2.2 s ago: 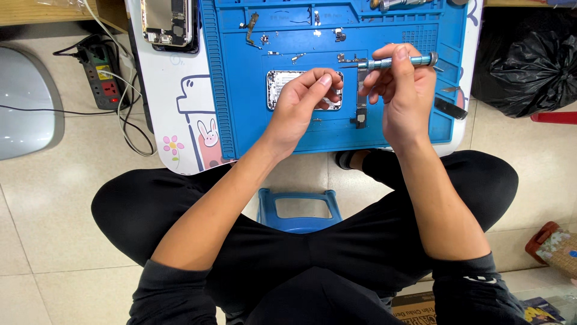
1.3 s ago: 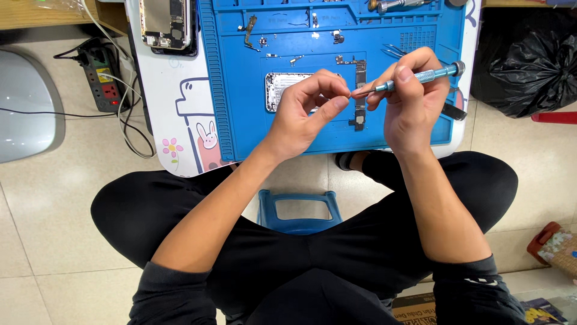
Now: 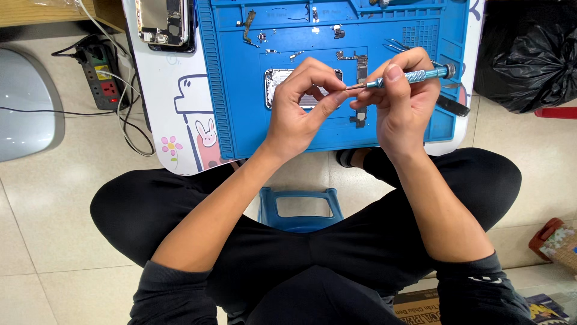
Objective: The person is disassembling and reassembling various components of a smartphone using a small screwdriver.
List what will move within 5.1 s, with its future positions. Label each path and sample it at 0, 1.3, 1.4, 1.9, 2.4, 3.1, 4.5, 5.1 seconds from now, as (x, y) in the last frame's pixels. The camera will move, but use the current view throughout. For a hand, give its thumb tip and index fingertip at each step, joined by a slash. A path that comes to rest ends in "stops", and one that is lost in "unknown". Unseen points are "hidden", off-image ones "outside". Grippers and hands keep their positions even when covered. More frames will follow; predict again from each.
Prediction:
light blue metal precision screwdriver: (406, 79) (403, 78) (405, 77) (392, 72) (372, 78) (363, 79) (357, 78) (356, 79)
left hand: (347, 92)/(344, 91) (346, 90)/(345, 84) (344, 91)/(343, 82) (332, 110)/(329, 93) (332, 112)/(331, 88) stops
right hand: (391, 66)/(386, 72) (390, 67)/(386, 71) (392, 65)/(389, 71) (377, 61)/(375, 72) (356, 67)/(357, 76) (347, 71)/(352, 82) (338, 69)/(354, 67) (355, 78)/(352, 66)

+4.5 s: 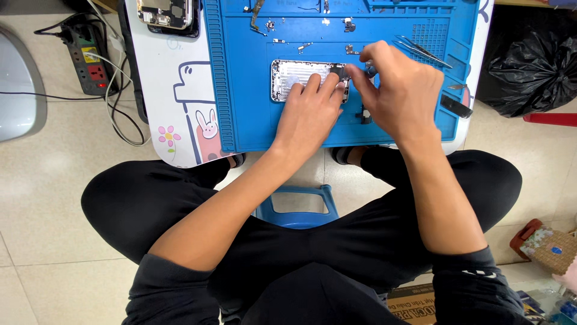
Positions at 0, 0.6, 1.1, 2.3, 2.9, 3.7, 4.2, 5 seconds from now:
right hand: (350, 62)/(367, 60) (367, 71)/(365, 60) (358, 68)/(366, 68) (363, 68)/(363, 65) (363, 75)/(366, 68) (359, 67)/(364, 64) (360, 72)/(358, 62) (359, 67)/(360, 70)

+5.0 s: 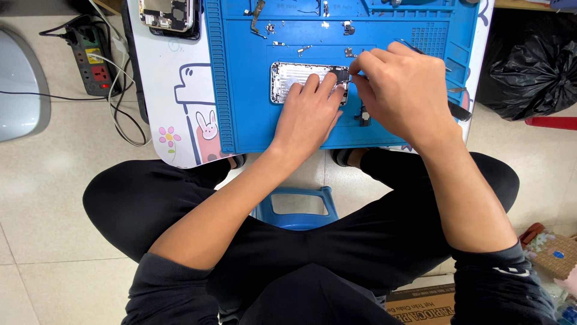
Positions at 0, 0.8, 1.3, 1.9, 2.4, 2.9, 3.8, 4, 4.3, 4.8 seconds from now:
light blue metal precision screwdriver: (362, 78) (361, 76) (358, 78) (376, 76) (393, 64) (388, 55) (405, 68) (402, 68) (399, 68) (396, 68)
left hand: (339, 110)/(336, 86) (338, 111)/(335, 88) (339, 114)/(335, 91) (339, 117)/(335, 89) (339, 117)/(338, 88) (314, 103)/(329, 103) (307, 123)/(312, 124) (306, 122)/(312, 124) (309, 120)/(314, 122) (317, 121)/(319, 115)
right hand: (359, 69)/(360, 72) (356, 71)/(361, 75) (357, 71)/(357, 72) (361, 68)/(369, 67) (376, 55)/(389, 40) (379, 52)/(387, 52) (391, 56)/(379, 69) (386, 56)/(376, 69) (383, 57)/(374, 70) (381, 56)/(369, 69)

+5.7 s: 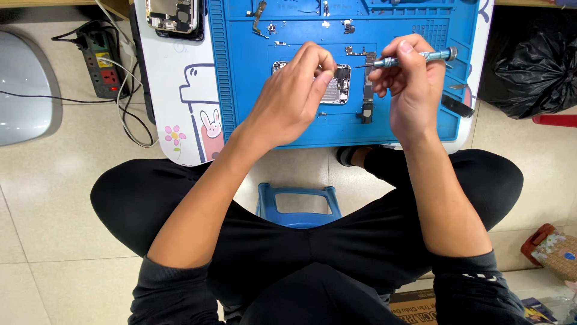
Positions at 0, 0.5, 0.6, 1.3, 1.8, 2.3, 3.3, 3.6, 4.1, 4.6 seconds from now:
light blue metal precision screwdriver: (408, 60) (413, 65) (415, 67) (401, 76) (401, 76) (400, 76) (399, 67) (383, 73) (376, 76) (374, 77)
left hand: (328, 72)/(327, 77) (339, 71)/(348, 76) (340, 68)/(349, 78) (338, 69)/(351, 71) (339, 70)/(350, 73) (339, 71)/(349, 74) (331, 101)/(333, 87) (330, 101)/(336, 88) (334, 104)/(337, 87) (335, 107)/(335, 88)
right hand: (402, 44)/(387, 55) (403, 52)/(390, 60) (401, 56)/(392, 60) (379, 66)/(379, 66) (379, 66)/(380, 67) (379, 64)/(377, 66) (386, 56)/(379, 65) (368, 68)/(375, 74) (362, 71)/(370, 76) (359, 73)/(367, 75)

